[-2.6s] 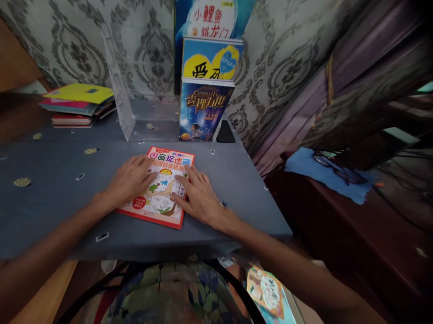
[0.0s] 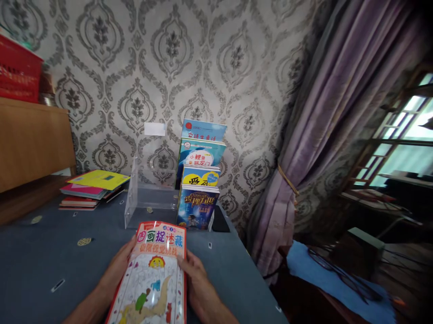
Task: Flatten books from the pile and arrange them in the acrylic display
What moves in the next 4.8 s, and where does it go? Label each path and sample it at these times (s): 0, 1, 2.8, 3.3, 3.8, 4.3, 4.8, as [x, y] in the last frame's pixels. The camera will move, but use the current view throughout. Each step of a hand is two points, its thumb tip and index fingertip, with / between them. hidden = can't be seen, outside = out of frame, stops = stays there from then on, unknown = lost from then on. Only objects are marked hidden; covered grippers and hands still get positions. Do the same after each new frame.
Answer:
red-bordered picture puzzle book: [153, 279] [151, 250] [167, 284] stops
left hand: [146, 235]/[158, 240] [138, 227]/[138, 224] [187, 163]/[186, 152] [180, 146]/[179, 139] [178, 153]/[178, 140] [152, 254]/[156, 243] [148, 251]/[149, 243]
right hand: [176, 258]/[171, 247] [169, 253]/[165, 244] [214, 164]/[211, 166] [221, 144]/[217, 146] unknown

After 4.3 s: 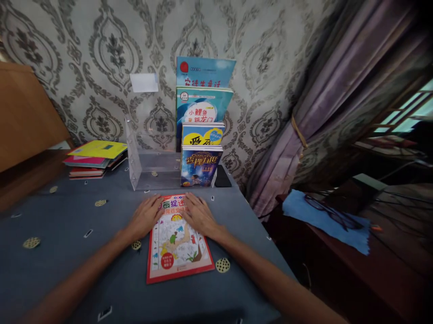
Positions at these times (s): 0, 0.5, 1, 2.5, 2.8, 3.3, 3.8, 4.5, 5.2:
red-bordered picture puzzle book: [177, 233] [177, 233] [177, 233] [166, 229] [166, 233] [164, 233] [169, 200] [174, 203] [158, 198]
left hand: [162, 209]/[164, 200] [158, 207]/[158, 201] [155, 207]/[158, 201] [151, 197]/[159, 198] [150, 194]/[167, 198] [149, 190]/[168, 197] [153, 184]/[157, 182] [159, 213]/[165, 201] [147, 212]/[150, 197]
right hand: [180, 211]/[180, 199] [180, 210]/[184, 195] [180, 210]/[183, 197] [181, 209]/[177, 207] [180, 210]/[176, 209] [181, 213]/[176, 211] [186, 204]/[184, 200] [189, 223]/[189, 226] [184, 204]/[178, 196]

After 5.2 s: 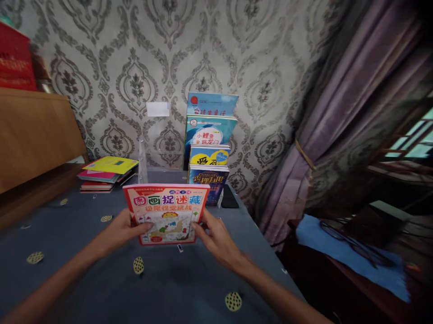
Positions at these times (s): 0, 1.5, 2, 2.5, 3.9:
red-bordered picture puzzle book: [167, 216] [152, 124] [154, 116] [157, 125] [157, 121]
left hand: [156, 230]/[159, 215] [133, 141]/[140, 124] [138, 130]/[142, 113] [144, 136]/[145, 123] [143, 134]/[145, 124]

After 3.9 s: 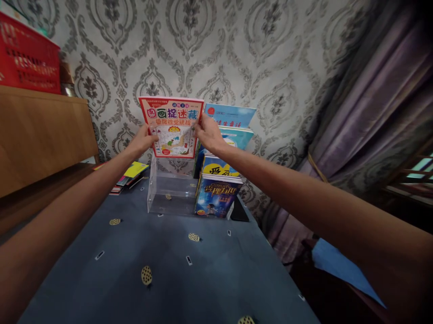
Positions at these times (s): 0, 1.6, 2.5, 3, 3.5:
red-bordered picture puzzle book: [173, 129] [173, 151] [176, 108] [176, 109] [177, 117]
right hand: [194, 123]/[189, 120] [197, 134]/[187, 131] [199, 82]/[195, 77] [199, 89]/[194, 81] [199, 97]/[194, 89]

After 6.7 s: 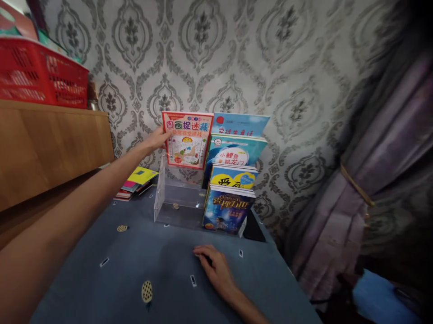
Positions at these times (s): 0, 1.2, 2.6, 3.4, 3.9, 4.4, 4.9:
yellow math workbook: [141, 175] [134, 174] [140, 280] [154, 289] [172, 285] stops
left hand: [173, 134]/[175, 131] [144, 187]/[144, 179] outside/[178, 306] [140, 258]/[147, 244] [166, 250]/[172, 243] [169, 249]/[175, 242] [185, 267]/[191, 258]
right hand: [200, 254]/[192, 254] [200, 254]/[192, 255] [196, 262]/[188, 258] [183, 283]/[182, 257] [181, 268]/[181, 256] [199, 271]/[197, 251] [202, 270]/[199, 253]

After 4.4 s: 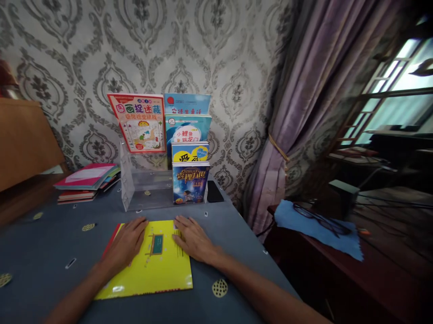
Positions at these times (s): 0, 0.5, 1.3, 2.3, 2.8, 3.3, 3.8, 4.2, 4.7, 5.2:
yellow math workbook: [150, 256] [150, 256] [150, 256] [141, 259] [135, 249] [146, 227] [154, 227] [160, 246] [157, 253] [145, 264]
left hand: [143, 229]/[149, 223] [160, 238]/[165, 230] [167, 239]/[170, 227] [162, 299]/[160, 278] [140, 242]/[134, 258] [138, 208]/[137, 225] [127, 195]/[137, 197] [137, 219]/[140, 214] [139, 222]/[141, 212] [147, 214]/[154, 210]
right hand: [172, 236]/[169, 223] [175, 235]/[171, 223] [182, 225]/[179, 229] [177, 243]/[175, 236] [185, 230]/[177, 244] [184, 229]/[182, 215] [179, 233]/[176, 231] [181, 242]/[179, 238] [182, 245]/[183, 247] [185, 232]/[189, 228]

